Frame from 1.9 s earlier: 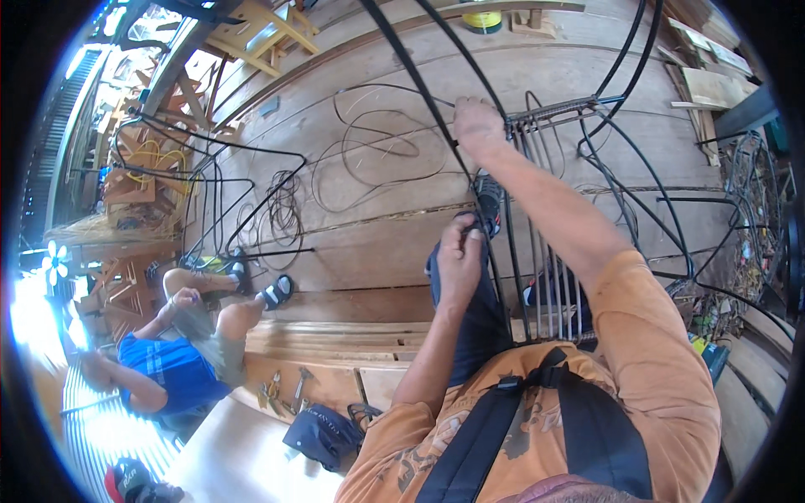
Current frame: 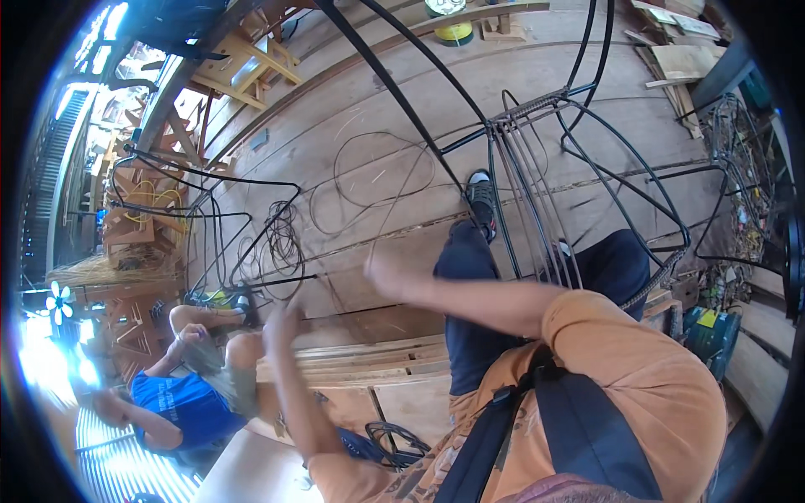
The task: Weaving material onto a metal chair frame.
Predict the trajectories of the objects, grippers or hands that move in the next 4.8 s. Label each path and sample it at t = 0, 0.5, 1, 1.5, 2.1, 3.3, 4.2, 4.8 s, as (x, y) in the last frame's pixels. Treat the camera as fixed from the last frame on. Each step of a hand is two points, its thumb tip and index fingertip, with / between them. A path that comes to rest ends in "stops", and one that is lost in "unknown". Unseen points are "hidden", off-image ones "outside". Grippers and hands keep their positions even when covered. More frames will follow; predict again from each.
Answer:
long brown rattan strand: (384, 207) (359, 217) (388, 205) (381, 199) (418, 172) (562, 189) (386, 180) (361, 206)
left hand: (300, 319)/(298, 305) (319, 315)/(318, 330) (369, 324)/(372, 339) (372, 292)/(380, 306) (438, 189)/(417, 182) (554, 165)/(557, 167) (417, 169)/(408, 166) (352, 387)/(345, 390)
right hand: (365, 266)/(376, 270) (402, 207)/(413, 203) (483, 170)/(487, 173) (663, 89)/(656, 84) unknown

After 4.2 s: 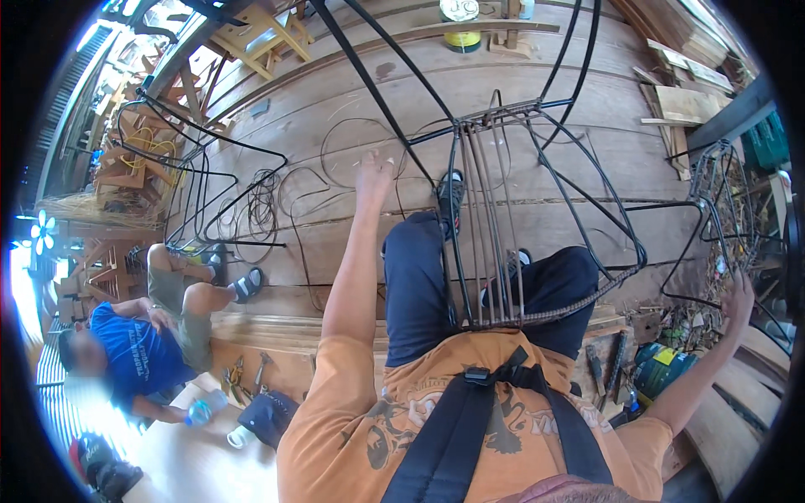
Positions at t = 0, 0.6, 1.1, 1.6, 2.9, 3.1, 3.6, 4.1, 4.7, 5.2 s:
black metal chair frame with brown strips: (493, 176) (493, 176) (493, 176) (493, 176) (485, 183) (484, 191) (485, 189) (487, 187) (487, 194) (486, 235)
long brown rattan strand: (358, 157) (339, 182) (343, 199) (356, 168) (374, 144) (379, 143) (385, 140) (387, 135) (391, 140) (401, 169)
left hand: (391, 154)/(384, 151) (297, 355)/(291, 356) (278, 298)/(279, 293) (218, 332)/(216, 338) (467, 124)/(478, 146) (448, 128)/(463, 148) (459, 131)/(466, 154) (456, 137)/(464, 160) (467, 148)/(471, 169) (471, 134)/(471, 152)
right hand: (735, 269)/(733, 269) (360, 155)/(360, 169) (325, 253)/(331, 233) (496, 149)/(493, 156) (496, 150)/(495, 159) (481, 159)/(481, 165) (486, 153)/(486, 159) (493, 171)/(487, 175) (486, 162)/(480, 167) (516, 298)/(519, 294)

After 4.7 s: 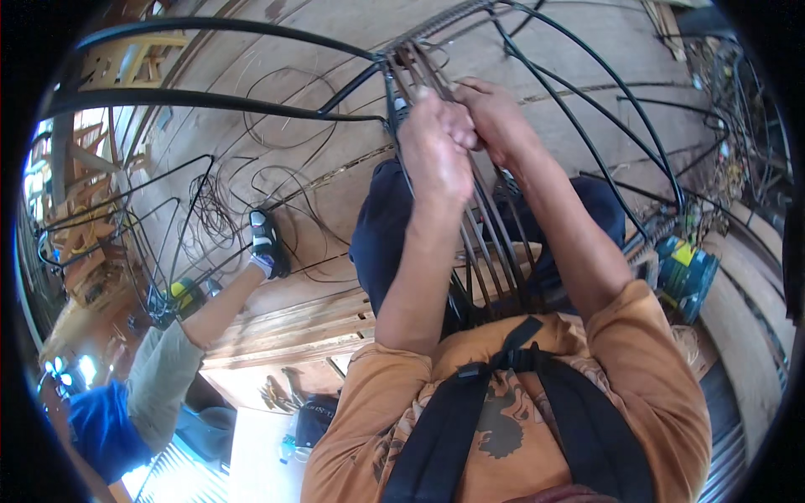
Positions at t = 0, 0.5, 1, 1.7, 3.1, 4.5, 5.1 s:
black metal chair frame with brown strips: (465, 138) (483, 203) (485, 194) (468, 157) (453, 107) (448, 110) (436, 112)
long brown rattan strand: (289, 119) (319, 169) (311, 189) (274, 153) (257, 128) (281, 86) (296, 87)
left hand: (415, 89)/(432, 124) (415, 63)/(425, 96) (417, 67)/(433, 92) (450, 72)/(447, 79) (408, 30)/(412, 39) (392, 40)/(397, 55) (401, 33)/(397, 47)
right hand: (452, 90)/(443, 98) (534, 280)/(536, 267) (517, 247)/(523, 237) (425, 89)/(406, 60) (482, 76)/(456, 78) (478, 133)/(484, 139) (433, 72)/(425, 56)

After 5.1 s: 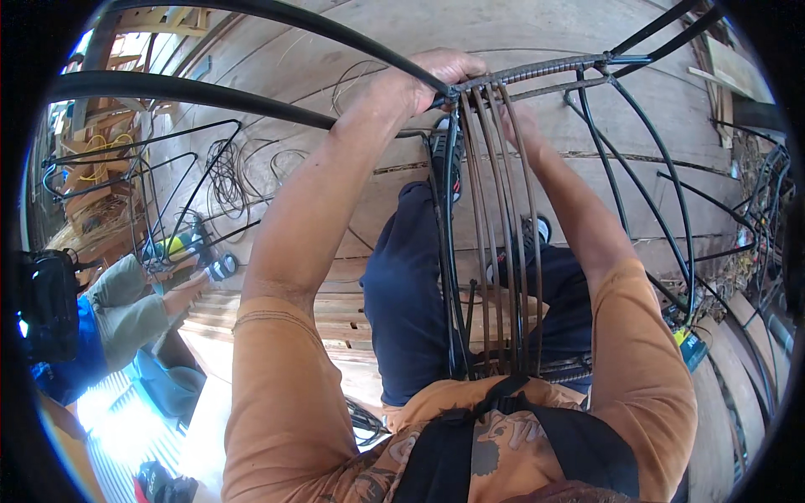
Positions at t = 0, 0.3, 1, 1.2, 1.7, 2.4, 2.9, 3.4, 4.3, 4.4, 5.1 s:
black metal chair frame with brown strips: (497, 163) (510, 169) (506, 168) (510, 171) (505, 177) (506, 182) (504, 168) (506, 169) (511, 169) stops
long brown rattan strand: (358, 86) (370, 81) (371, 89) (370, 86) (355, 88) (397, 135) (355, 99) (351, 107) (359, 91) stops
left hand: (489, 71)/(481, 85) (505, 73)/(511, 81) (502, 58)/(515, 69) (514, 51)/(506, 67) (493, 69)/(494, 82) (527, 90)/(500, 102) (498, 65)/(499, 78) (505, 66)/(508, 78) (501, 66)/(502, 78) (505, 67)/(504, 81) (543, 87)/(521, 95)
right hand: (498, 111)/(494, 91) (474, 96)/(467, 74) (483, 102)/(483, 96) (503, 107)/(504, 106) (520, 162)/(523, 172) (541, 173)/(530, 170) (542, 175)/(534, 168) (533, 149)/(522, 137) (581, 78)/(587, 79) (574, 71)/(581, 73) (566, 94)/(564, 87)

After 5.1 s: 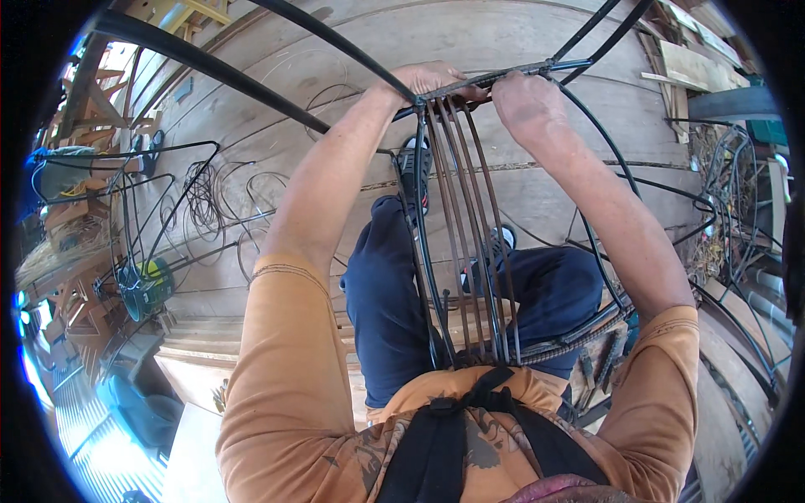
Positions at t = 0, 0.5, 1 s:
right hand: (510, 100)/(509, 95) (519, 100)/(514, 86) (475, 116)/(471, 96)

